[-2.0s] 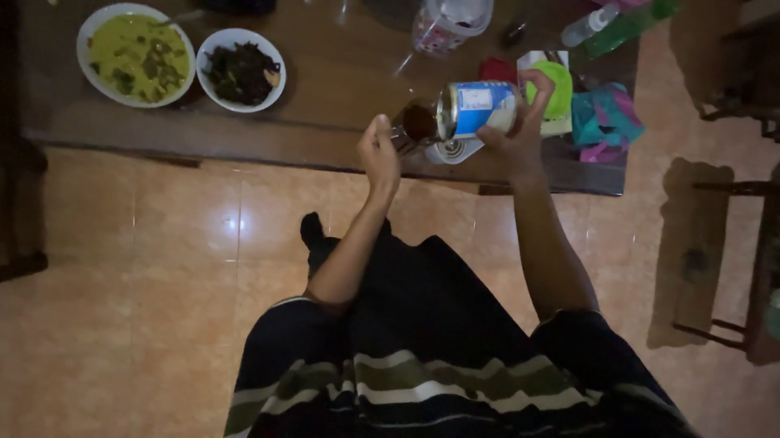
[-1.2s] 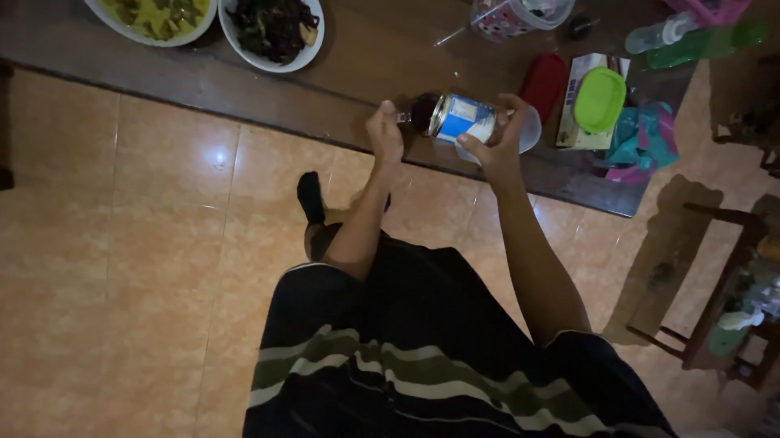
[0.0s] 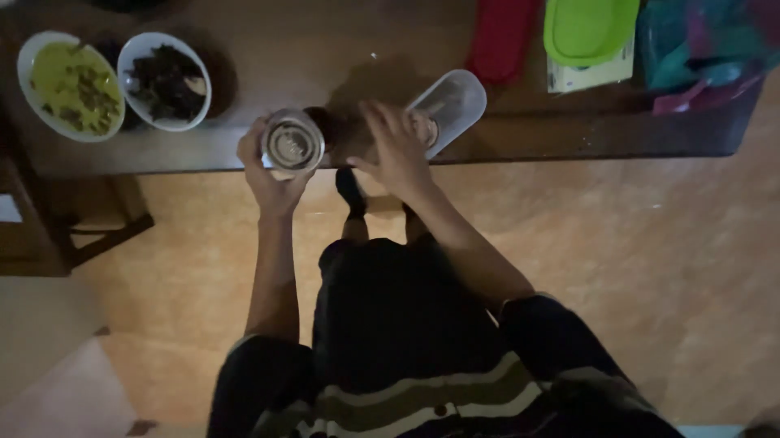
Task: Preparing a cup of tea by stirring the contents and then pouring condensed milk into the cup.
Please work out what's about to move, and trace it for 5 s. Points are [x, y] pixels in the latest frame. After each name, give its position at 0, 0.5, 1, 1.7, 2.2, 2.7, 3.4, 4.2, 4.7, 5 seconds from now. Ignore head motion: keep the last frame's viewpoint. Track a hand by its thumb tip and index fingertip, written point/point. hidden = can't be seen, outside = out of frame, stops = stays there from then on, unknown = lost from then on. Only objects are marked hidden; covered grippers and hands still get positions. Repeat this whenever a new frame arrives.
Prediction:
blue-labelled condensed milk can: [291, 141] [265, 155] [272, 155] [290, 138] [328, 120] [357, 114] [391, 96] [437, 76] [466, 88] [461, 87]
left hand: [324, 158]/[265, 124] [308, 167]/[240, 131] [311, 169]/[248, 133] [312, 155]/[257, 120] [331, 152]/[295, 115] [343, 156]/[317, 83] [222, 170]/[204, 123] [308, 169]/[315, 128] [334, 330]/[362, 265] [377, 405]/[396, 352]
right hand: [352, 159]/[366, 102] [326, 155]/[318, 102] [332, 151]/[315, 108] [476, 270]/[460, 233] [391, 192]/[392, 145] [339, 156]/[322, 107] [347, 149]/[353, 93] [364, 127]/[394, 71] [419, 119]/[459, 84] [417, 121]/[459, 78]

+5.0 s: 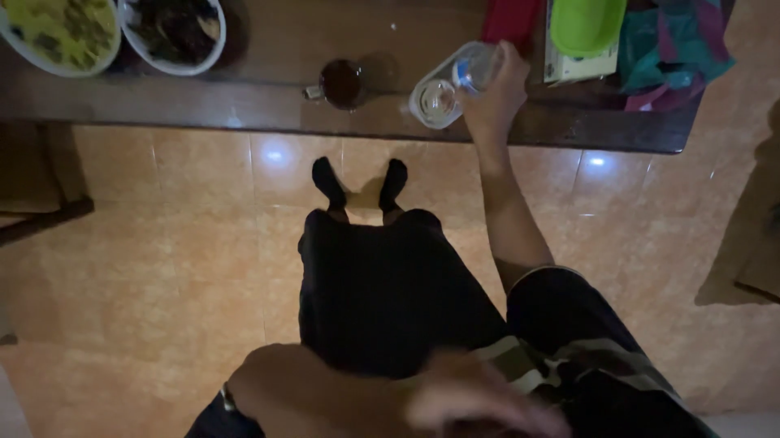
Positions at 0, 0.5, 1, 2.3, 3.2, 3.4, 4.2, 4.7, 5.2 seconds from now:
blue-labelled condensed milk can: [477, 69] [470, 62] [454, 65] stops
blue-labelled condensed milk can: [438, 100] [438, 100] [432, 100] [392, 108] [302, 123] [306, 103] [350, 44] [378, 58] [379, 67]
glass mug of tea: [341, 84] [341, 84] [341, 84] [341, 84] [341, 84] [341, 84] [341, 84] [363, 66] [374, 68]
left hand: [460, 329]/[477, 276] [435, 137]/[420, 89] [441, 132]/[415, 67] [414, 128]/[352, 73] [343, 132]/[242, 99] [339, 134]/[253, 99] [297, 100]/[283, 89] [318, 67]/[309, 56] [336, 50]/[330, 45]
right hand: [453, 83]/[504, 38] [459, 81]/[492, 44] [431, 121]/[438, 75] [419, 168]/[505, 65] [306, 169]/[343, 103] [300, 169]/[343, 88] [371, 87]/[335, 18] [400, 88]/[365, 16] [394, 99]/[356, 30]

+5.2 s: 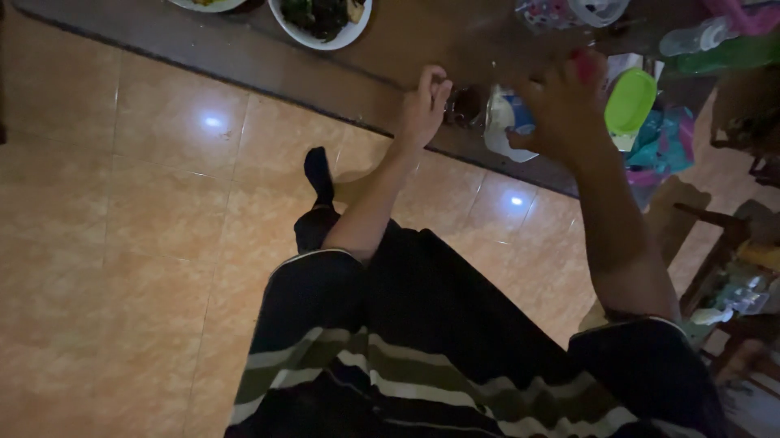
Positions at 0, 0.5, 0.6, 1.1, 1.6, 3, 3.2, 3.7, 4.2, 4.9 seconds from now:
blue-labelled condensed milk can: [512, 112] [513, 115] [513, 115] [687, 54] outside outside outside outside outside outside
glass mug of tea: [464, 105] [465, 108] [466, 107] [564, 78] [775, 78] outside outside outside outside outside
left hand: [449, 82]/[440, 75] [438, 79]/[433, 74] [438, 80]/[432, 74] [532, 70]/[502, 38] [653, 83]/[624, 30] [719, 100]/[683, 35] [706, 103]/[675, 39] [686, 110]/[659, 52] [698, 114]/[672, 53] [705, 118]/[678, 54]
right hand: [510, 140]/[507, 79] [512, 145]/[505, 84] [517, 146]/[510, 89] [664, 124]/[702, 12] outside outside outside outside outside outside

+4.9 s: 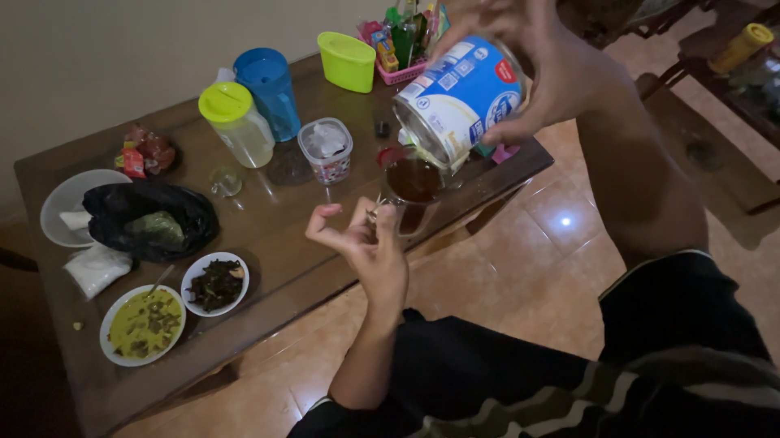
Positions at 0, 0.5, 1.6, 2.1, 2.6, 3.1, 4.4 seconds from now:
blue-labelled condensed milk can: [461, 102] [466, 108] [511, 113] [475, 116] [394, 122] [343, 136] [364, 140]
glass mug of tea: [414, 189] [416, 186] [444, 188] [426, 197] [377, 215] [332, 240] [349, 247]
left hand: [388, 204]/[344, 204] [391, 200]/[348, 198] [414, 202]/[373, 199] [398, 217]/[354, 219] [359, 245]/[309, 264] [318, 272]/[271, 301] [331, 275]/[280, 299]
right hand: [481, 136]/outside [487, 142]/outside [567, 127]/[575, 35] [526, 139]/[529, 37] [439, 149]/[429, 22] [406, 157]/[362, 52] [427, 133]/[337, 65]

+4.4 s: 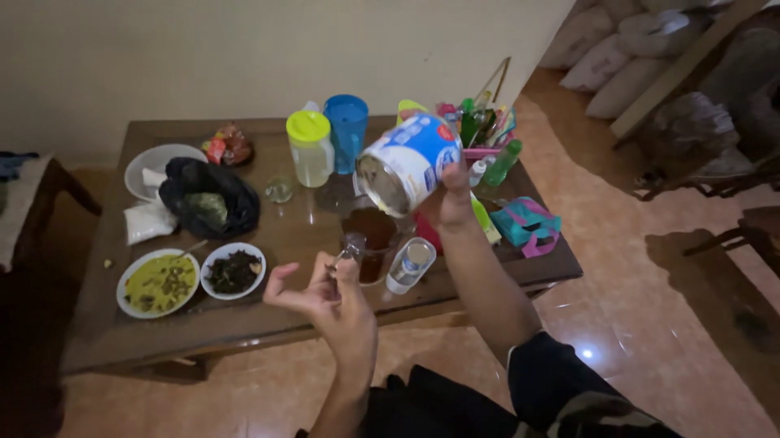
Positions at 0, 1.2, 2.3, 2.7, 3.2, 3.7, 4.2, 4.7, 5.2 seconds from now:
blue-labelled condensed milk can: [408, 164] [386, 167] [386, 147] [401, 134] [406, 138] [397, 136] [392, 138] [396, 146] [392, 149]
glass mug of tea: [368, 241] [370, 241] [375, 242] [375, 234] [363, 226] [357, 229] stops
left hand: [346, 256]/[301, 260] [345, 254]/[300, 256] [347, 255]/[301, 256] [345, 248]/[299, 250] [334, 242]/[287, 249] [328, 242]/[280, 250] [328, 239]/[281, 245] stops
right hand: [453, 169]/[408, 112] [429, 170]/[396, 55] [448, 148]/[400, 51] [445, 158]/[425, 48] [437, 169]/[451, 61] [420, 168]/[453, 65] [423, 169]/[447, 67] [420, 173]/[401, 89] [412, 181]/[429, 75]

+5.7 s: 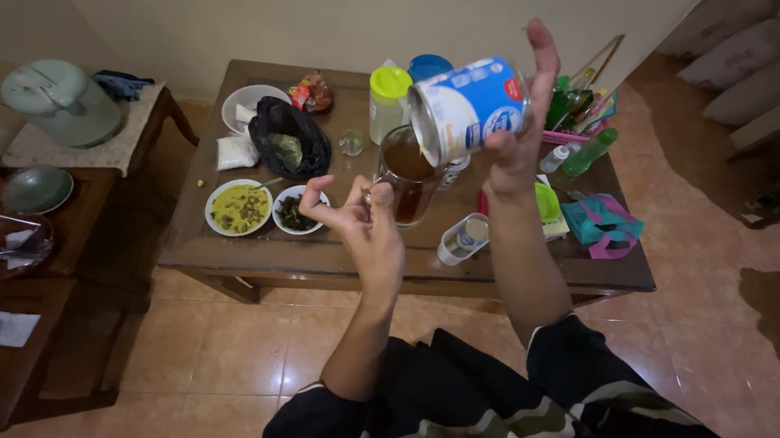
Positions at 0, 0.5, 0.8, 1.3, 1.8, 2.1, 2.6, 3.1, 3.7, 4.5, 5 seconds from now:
blue-labelled condensed milk can: [469, 111] [468, 100] [469, 102] [465, 98] [466, 92] [466, 102] [465, 108] [472, 109] [477, 108] [481, 113] [487, 111]
glass mug of tea: [408, 173] [414, 174] [414, 173] [413, 173] [412, 174] [414, 176] [417, 179] [419, 180] [427, 184] [439, 190] [439, 185]
left hand: [382, 181]/[337, 176] [385, 180]/[338, 175] [385, 180]/[338, 175] [384, 179]/[336, 174] [383, 179]/[337, 175] [386, 182]/[342, 179] [389, 185]/[341, 179] [392, 186]/[347, 180] [397, 189]/[353, 182] [406, 190]/[364, 180] [407, 188]/[364, 178]
right hand: [487, 145]/[541, 20] [479, 140]/[553, 26] [481, 135]/[560, 17] [481, 133]/[554, 23] [478, 124]/[562, 20] [478, 135]/[562, 25] [474, 134]/[557, 27] [498, 140]/[560, 36] [492, 140]/[572, 36] [490, 151]/[586, 50] [499, 150]/[598, 52]

